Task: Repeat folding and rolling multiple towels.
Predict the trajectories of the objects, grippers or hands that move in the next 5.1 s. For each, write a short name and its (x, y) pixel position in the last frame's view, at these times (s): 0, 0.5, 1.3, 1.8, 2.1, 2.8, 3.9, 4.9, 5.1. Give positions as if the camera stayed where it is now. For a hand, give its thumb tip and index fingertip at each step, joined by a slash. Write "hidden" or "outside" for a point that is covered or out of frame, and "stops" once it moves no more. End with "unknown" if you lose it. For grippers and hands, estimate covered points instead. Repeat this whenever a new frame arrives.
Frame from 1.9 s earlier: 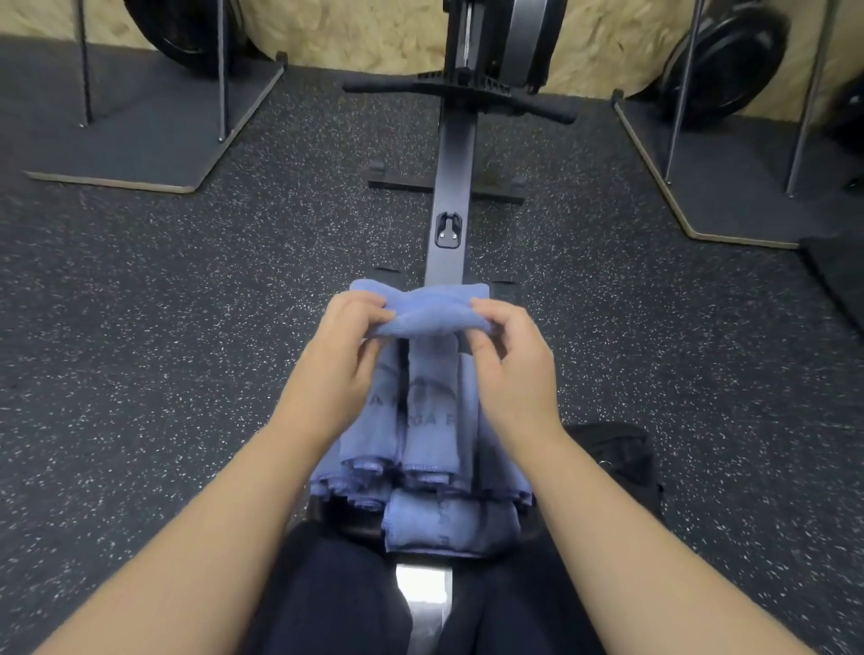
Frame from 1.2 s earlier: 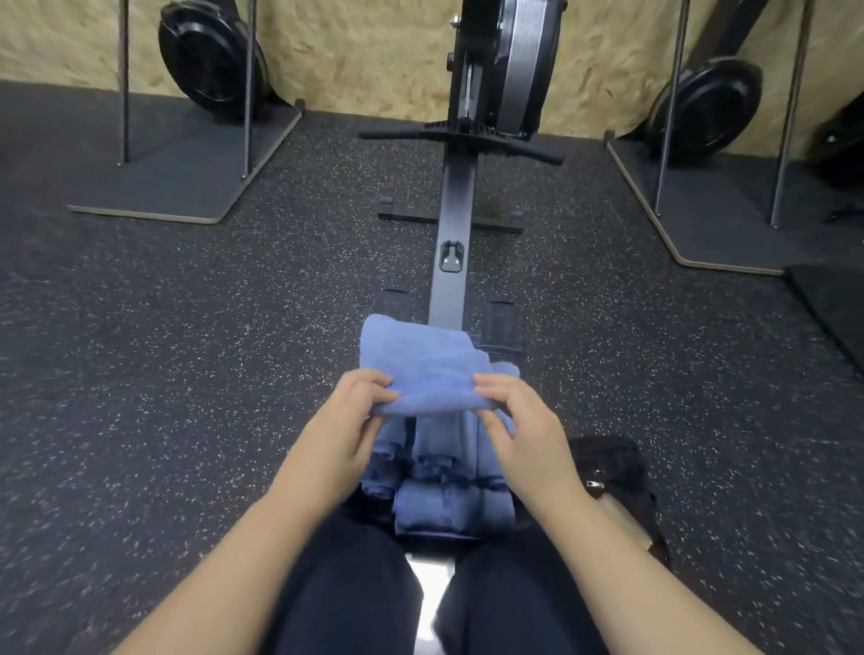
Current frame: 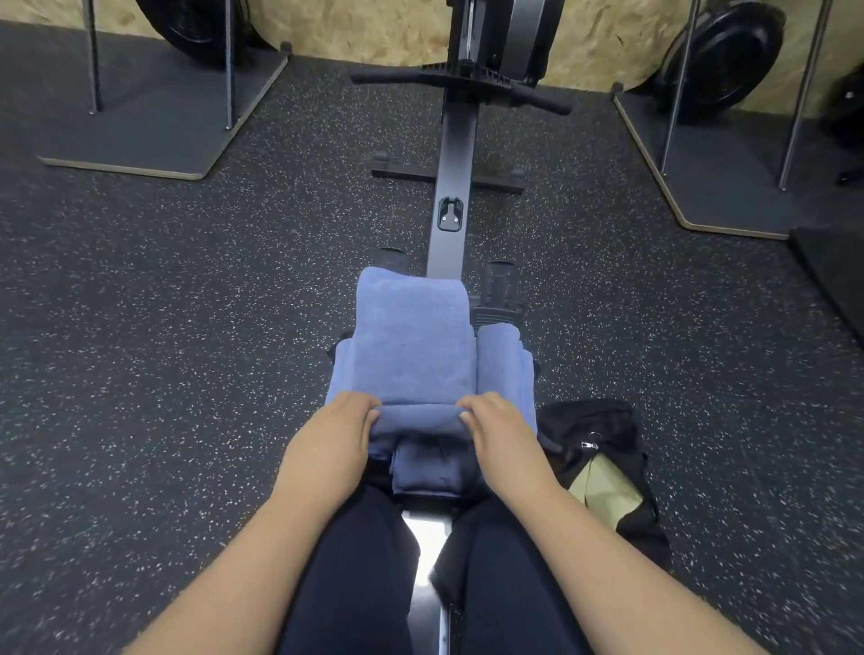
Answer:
plain blue towel: (414, 355) (416, 355) (415, 348) (415, 340) (412, 334) (412, 325) (410, 339) (408, 333) (403, 331)
left hand: (372, 405)/(377, 412) (397, 446)/(384, 423) (392, 409)/(385, 395) (394, 394)/(386, 373) (380, 367)/(377, 357) (391, 366)/(384, 340) (355, 361)/(367, 331) (388, 375)/(385, 328) (381, 366)/(385, 319)
right hand: (465, 409)/(457, 410) (462, 401)/(461, 404) (452, 414)/(447, 386) (454, 380)/(448, 365) (451, 364)/(450, 360) (446, 362)/(446, 344) (460, 381)/(455, 344) (449, 344)/(434, 328) (433, 360)/(421, 333)

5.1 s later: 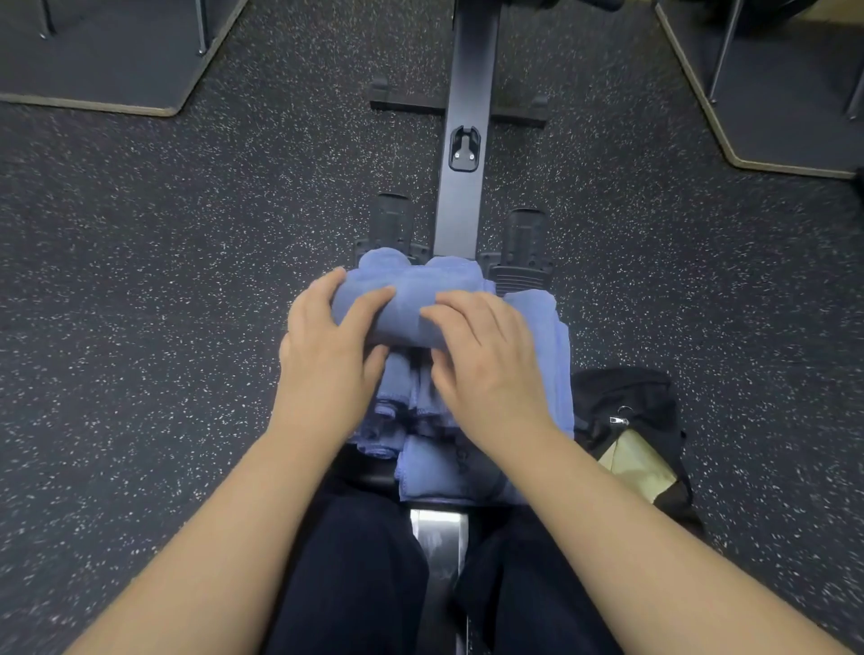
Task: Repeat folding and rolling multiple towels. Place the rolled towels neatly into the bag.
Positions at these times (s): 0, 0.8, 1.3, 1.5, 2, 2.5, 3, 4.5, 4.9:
plain blue towel: (409, 308) (428, 283) (524, 352) (538, 365) (541, 339) (515, 338) (521, 347) stops
black bag with beige lining: (632, 443) (632, 443) (632, 443) (632, 443) (632, 443) (632, 443) (632, 443) (732, 436) outside
left hand: (381, 351)/(385, 290) (431, 339)/(423, 266) (529, 380)/(534, 298) (519, 397)/(530, 319) (485, 375)/(507, 339) (518, 393)/(508, 350) (647, 405)/(656, 354) (706, 428)/(719, 402) outside
right hand: (449, 345)/(433, 309) (442, 326)/(458, 290) (497, 413)/(531, 377) (496, 428)/(544, 400) (508, 379)/(538, 346) (528, 355)/(522, 337) (660, 407)/(682, 369) (758, 438)/(754, 437) outside

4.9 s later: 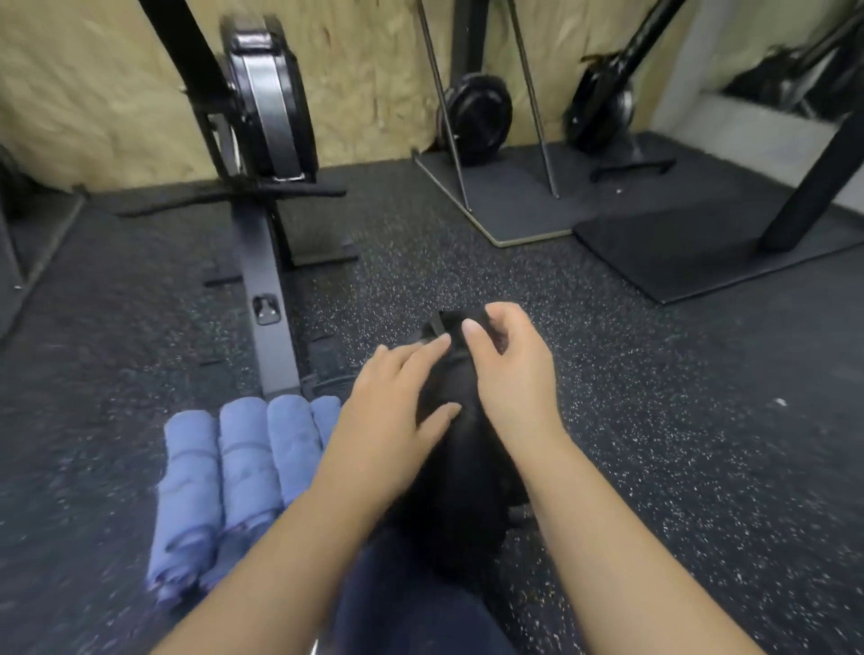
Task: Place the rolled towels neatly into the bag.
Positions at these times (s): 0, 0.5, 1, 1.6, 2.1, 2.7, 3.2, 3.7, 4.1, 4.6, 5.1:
black bag with beige lining: (459, 452) outside outside outside outside outside outside outside outside outside outside
left hand: (455, 403)/(446, 331) (67, 474)/(46, 383) outside outside outside outside outside outside outside outside outside
right hand: (468, 317)/(472, 304) outside (145, 598)/(67, 498) (145, 626)/(76, 587) outside/(102, 629) (329, 630)/(270, 578) (435, 591)/(368, 533) outside/(359, 613) outside outside outside

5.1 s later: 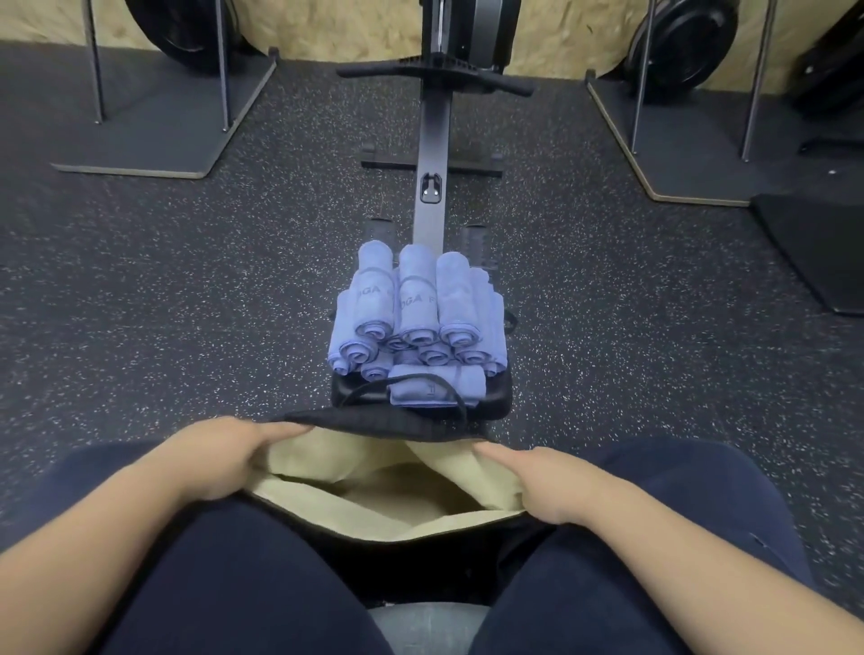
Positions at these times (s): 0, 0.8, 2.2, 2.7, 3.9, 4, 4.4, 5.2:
plain blue towel: (456, 298) (456, 298) (456, 298) (456, 298) (448, 291) (451, 292) (444, 296) (384, 362)
black bag with beige lining: (391, 493) (397, 497) (423, 454) (429, 446) (421, 449) (420, 449) (424, 457) (410, 446)
left hand: (274, 467)/(317, 417) (252, 461)/(295, 463) (322, 443)/(334, 369) (330, 450)/(354, 364) (347, 445)/(352, 356) (346, 444)/(351, 355) (351, 438)/(375, 378) (390, 384)/(381, 329)
right hand: (522, 481)/(465, 433) (547, 487)/(528, 496) (535, 438)/(501, 378) (516, 420)/(498, 355) (445, 314)/(473, 281) (450, 313)/(477, 281) (449, 324)/(475, 281) (373, 400)/(403, 331)

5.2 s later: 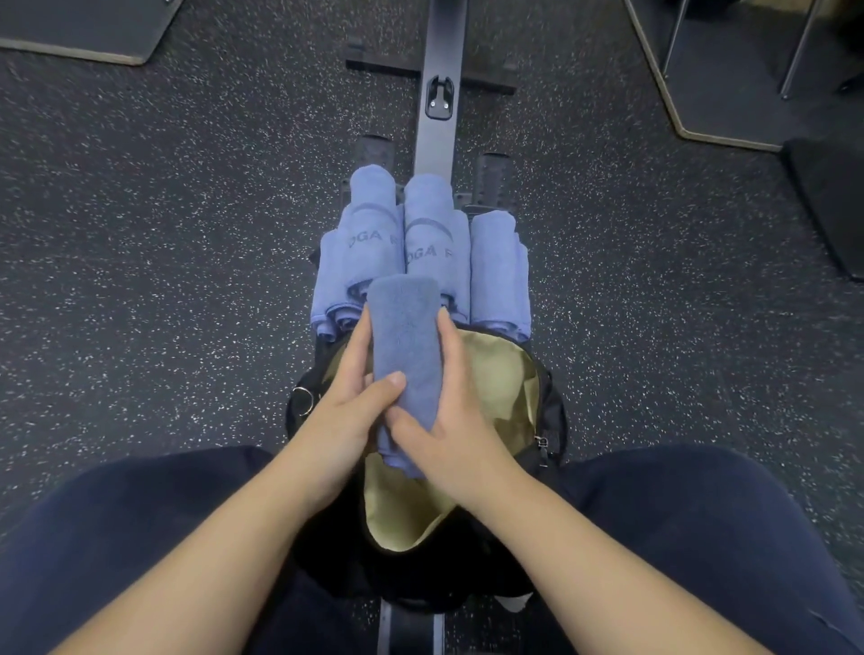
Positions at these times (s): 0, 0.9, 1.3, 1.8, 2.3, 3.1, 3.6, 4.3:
plain blue towel: (406, 367) (403, 419) (446, 412) (481, 411) (367, 481) (337, 461) (308, 479) (322, 477)
black bag with beige lining: (432, 473) (423, 469) (440, 461) (432, 471) (425, 481) (412, 491) stops
left hand: (403, 381)/(390, 300) (308, 422)/(319, 349) (336, 413)/(353, 333) (321, 475)/(352, 376) (311, 492)/(334, 372) (272, 524)/(312, 391) (279, 508)/(304, 374) (275, 505)/(305, 380)
right hand: (379, 403)/(424, 307) (408, 462)/(381, 401) (438, 456)/(420, 408) (473, 446)/(460, 390) (351, 510)/(354, 449) (305, 520)/(331, 434) (309, 533)/(292, 481) (343, 453)/(336, 422)

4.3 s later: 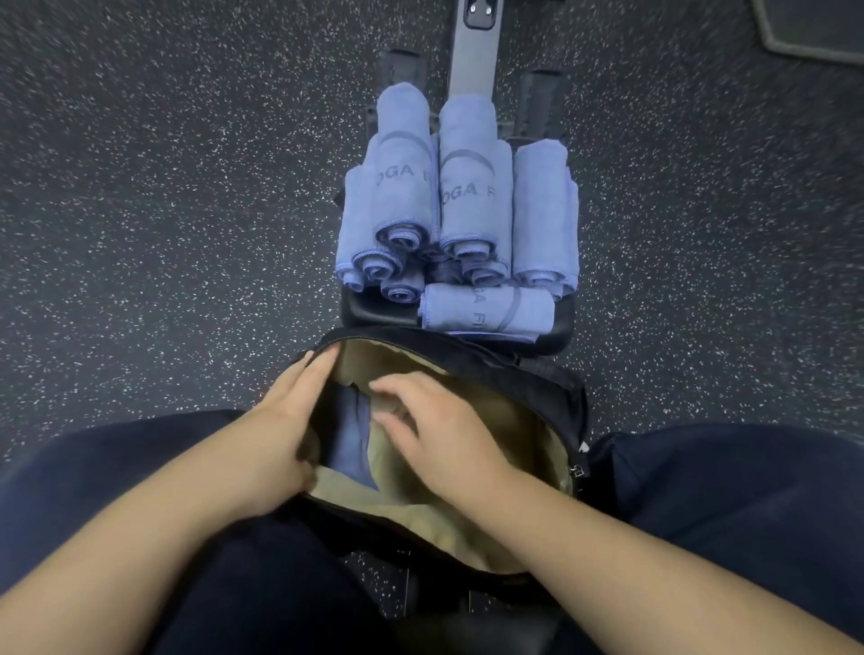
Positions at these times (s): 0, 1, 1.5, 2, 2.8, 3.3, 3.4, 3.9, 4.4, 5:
black bag with beige lining: (443, 452) (435, 454) (436, 454) (437, 471) (437, 461) (431, 464) (432, 461) (424, 463) (422, 465) (431, 466)
rolled blue towel with lettering: (467, 178) (471, 176) (499, 207) (372, 383) (407, 427) (396, 426) (404, 417) (417, 416) (401, 427) (390, 438)
left hand: (305, 460)/(332, 335) (316, 438)/(343, 326) (319, 442)/(354, 332) (320, 449)/(365, 339) (324, 450)/(358, 329) (329, 449)/(369, 327) (327, 450)/(366, 329) (332, 471)/(384, 357) (343, 484)/(386, 380) (330, 456)/(361, 334)
right hand: (373, 412)/(365, 379) (456, 194)/(511, 160) (480, 240)/(530, 200) (355, 425)/(396, 338) (421, 477)/(420, 397) (420, 459)/(413, 385) (414, 444)/(428, 380) (415, 402)/(421, 415) (396, 399)/(432, 385) (376, 457)/(424, 419)

